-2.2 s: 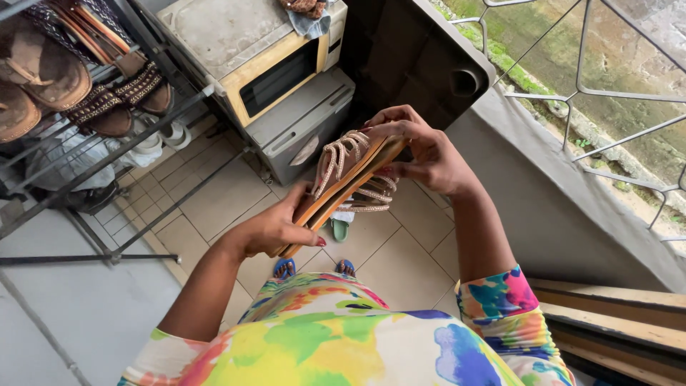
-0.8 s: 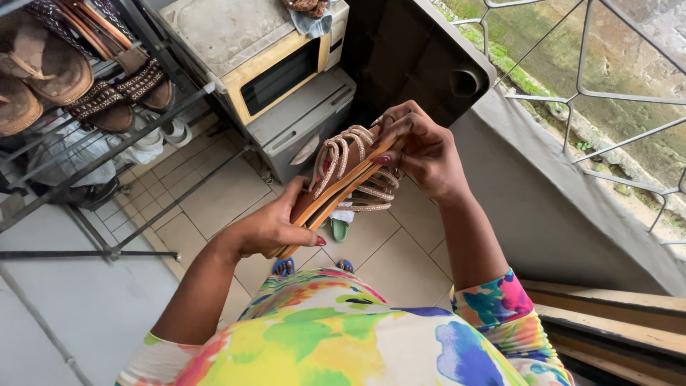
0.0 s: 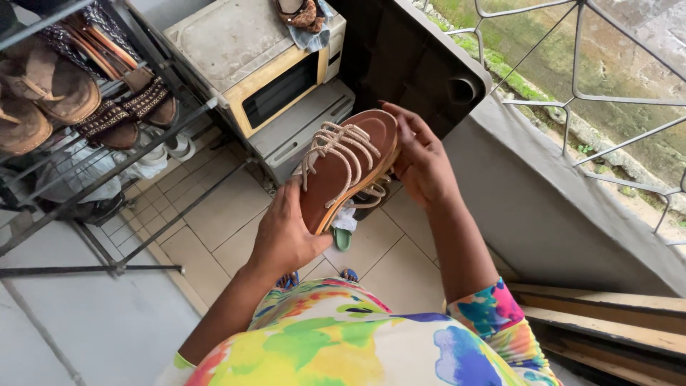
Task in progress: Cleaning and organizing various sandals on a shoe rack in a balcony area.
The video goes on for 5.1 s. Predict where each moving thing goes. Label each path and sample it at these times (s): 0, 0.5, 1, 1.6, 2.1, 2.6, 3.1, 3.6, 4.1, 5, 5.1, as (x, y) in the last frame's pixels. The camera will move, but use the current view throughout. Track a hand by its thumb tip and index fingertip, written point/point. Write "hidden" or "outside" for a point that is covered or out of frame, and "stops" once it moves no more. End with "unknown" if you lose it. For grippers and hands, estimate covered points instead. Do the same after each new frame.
brown sandal with cream rope straps: (343, 169) (349, 170) (351, 182) (345, 182) (334, 181) (329, 180) (309, 170) (295, 178) (275, 172) (268, 172) (267, 175)
brown sandal with cream rope straps: (367, 191) (364, 198) (372, 198) (368, 195) (356, 193) (352, 192) (329, 180) (318, 184) (304, 172) (288, 184) (298, 173)
left hand: (327, 234)/(299, 175) (329, 219)/(300, 170) (330, 230)/(324, 202) (324, 223)/(316, 201) (313, 218)/(306, 199) (309, 217)/(303, 199) (288, 205)/(291, 189) (274, 212)/(285, 197) (250, 217)/(258, 198) (246, 220)/(247, 195) (240, 221)/(248, 194)
right hand: (405, 124)/(388, 105) (409, 129)/(400, 125) (416, 120)/(404, 107) (373, 132)/(390, 108) (368, 139)/(375, 114) (373, 137)/(373, 113) (354, 186)/(344, 157) (325, 193)/(303, 175) (321, 187)/(318, 169) (310, 177)/(321, 150) (324, 178)/(320, 122)

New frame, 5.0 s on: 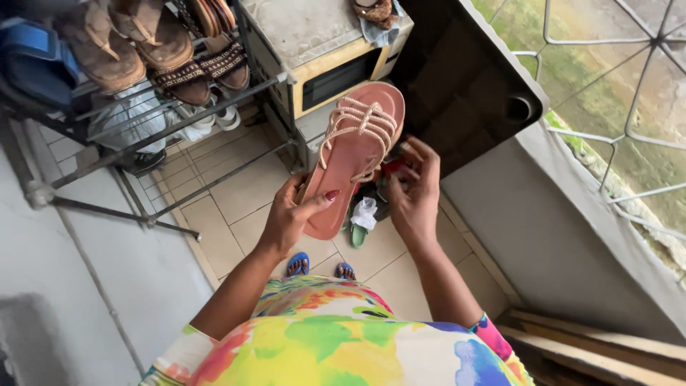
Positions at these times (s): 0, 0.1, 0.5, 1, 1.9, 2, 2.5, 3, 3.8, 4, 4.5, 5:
brown sandal with cream rope straps: (353, 157) (352, 160) (348, 170) (346, 171) (435, 181) (455, 158) (503, 226) (522, 195) (526, 188) (528, 188) (531, 182) (533, 191)
brown sandal with cream rope straps: (370, 172) (382, 163) (395, 167) (390, 155) (493, 160) (455, 189) (499, 206) (548, 206) (552, 221) (545, 211) (557, 220) (539, 215)
left hand: (326, 198)/(326, 176) (322, 199)/(328, 175) (326, 208)/(347, 202) (363, 219)/(331, 192) (425, 217)/(434, 176) (440, 214)/(446, 191) (506, 239)/(514, 209) (499, 228)/(518, 191) (491, 221)/(512, 190) (492, 221)/(513, 192) (519, 209)/(520, 197) (523, 215)/(521, 204)
right hand: (391, 169)/(407, 145) (407, 172)/(424, 118) (438, 161)/(415, 124) (373, 189)/(348, 178) (475, 206)/(482, 186) (485, 221)/(486, 189) (517, 240)/(519, 219) (509, 249)/(536, 222) (524, 246)/(535, 228) (530, 223)/(509, 228) (558, 226)/(538, 222) (538, 224)/(520, 212)

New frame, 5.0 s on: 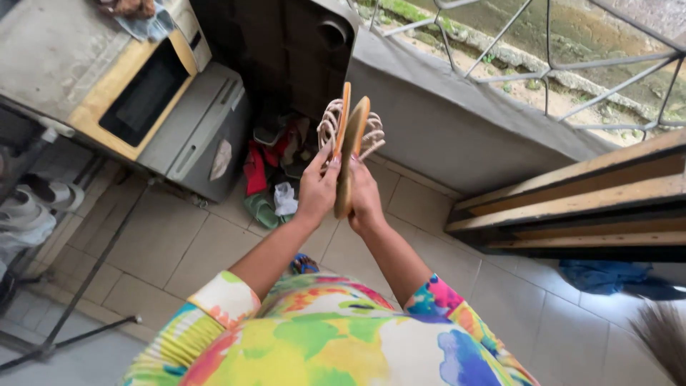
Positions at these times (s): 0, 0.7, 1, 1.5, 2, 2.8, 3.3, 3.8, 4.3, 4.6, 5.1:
brown sandal with cream rope straps: (337, 129) (320, 130) (287, 138) (225, 203) (100, 316) outside outside outside outside outside outside
brown sandal with cream rope straps: (356, 148) (339, 132) (304, 144) (244, 200) (134, 290) (18, 380) outside outside outside outside outside
left hand: (337, 158)/(337, 145) (330, 149)/(334, 137) (290, 168)/(293, 134) (208, 234)/(236, 187) (76, 325)/(126, 279) outside outside outside outside outside outside
right hand: (355, 159)/(344, 152) (343, 146)/(324, 152) (323, 152)/(308, 145) (291, 141)/(300, 128) (175, 205)/(166, 186) (117, 277)/(122, 269) (25, 316)/(21, 310) outside outside outside outside

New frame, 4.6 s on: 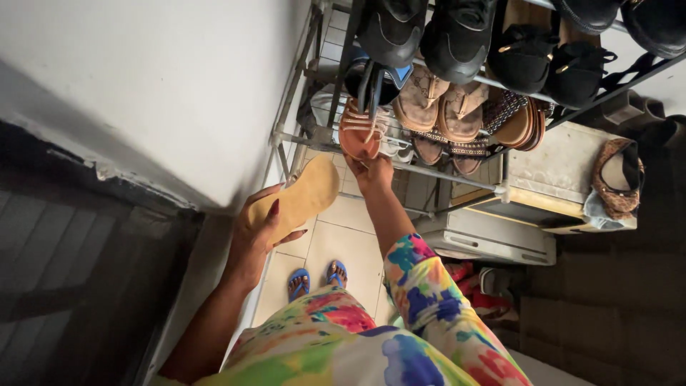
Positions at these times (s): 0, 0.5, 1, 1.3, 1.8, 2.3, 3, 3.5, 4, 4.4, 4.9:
brown sandal with cream rope straps: (298, 199) (295, 193) (298, 200) (307, 204) (330, 221) (360, 230) (396, 202) (399, 158) (401, 135) stops
brown sandal with cream rope straps: (361, 127) (350, 117) (352, 120) (350, 127) (350, 127) (350, 127) (350, 127) (350, 127) (359, 115) (356, 119) (354, 121)
left hand: (278, 207)/(281, 189) (275, 204)/(278, 187) (278, 209)/(280, 188) (279, 208)/(285, 187) (278, 185)/(304, 190) (317, 166)/(338, 194) (353, 199)/(357, 194) (363, 184)/(361, 179) (370, 149)/(368, 138) (369, 147)/(372, 133) (363, 145)/(369, 121)
right hand: (363, 153)/(369, 140) (356, 139)/(363, 135) (365, 126)/(359, 138) (364, 154)/(369, 145) (366, 241)/(373, 209) (391, 251)/(393, 241) (406, 230)/(393, 230) (405, 177)/(395, 180) (409, 144)/(403, 141) (405, 134)/(398, 134) (406, 136)/(402, 135)

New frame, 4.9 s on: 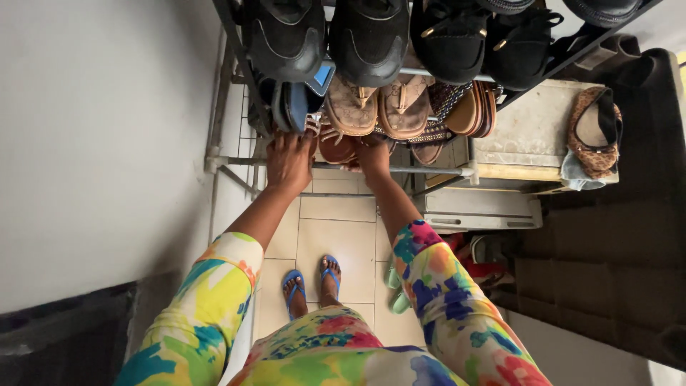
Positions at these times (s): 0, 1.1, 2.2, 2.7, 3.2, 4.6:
left hand: (307, 160)/(307, 134) (328, 162)/(320, 142) (349, 171)/(349, 126) (346, 164)/(349, 126) (289, 169)/(277, 148) (298, 166)/(286, 149)
right hand: (354, 139)/(350, 137) (384, 151)/(392, 152) (374, 143)/(405, 135) (371, 153)/(397, 153) (352, 189)/(357, 181) (338, 172)/(350, 156)

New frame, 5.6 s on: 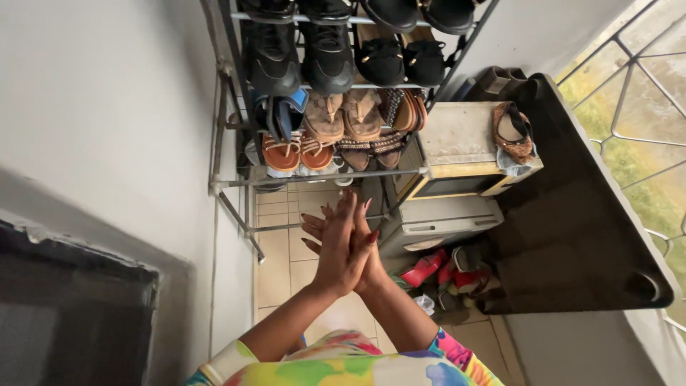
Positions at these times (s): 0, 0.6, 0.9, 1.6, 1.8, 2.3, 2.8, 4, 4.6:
left hand: (370, 235)/(350, 197) (372, 237)/(355, 218) (373, 245)/(407, 245) (368, 276)/(375, 275) (361, 284)/(366, 285) (360, 264)/(365, 268) (369, 248)/(375, 249) (488, 171)/(486, 173) (521, 153)/(516, 151)
right hand: (367, 207)/(322, 208) (444, 236)/(393, 218) (404, 288)/(392, 246) (422, 280)/(415, 276) (416, 288)/(409, 283) (397, 281)/(389, 277) (386, 273)/(381, 271) (503, 185)/(497, 183) (534, 160)/(535, 159)

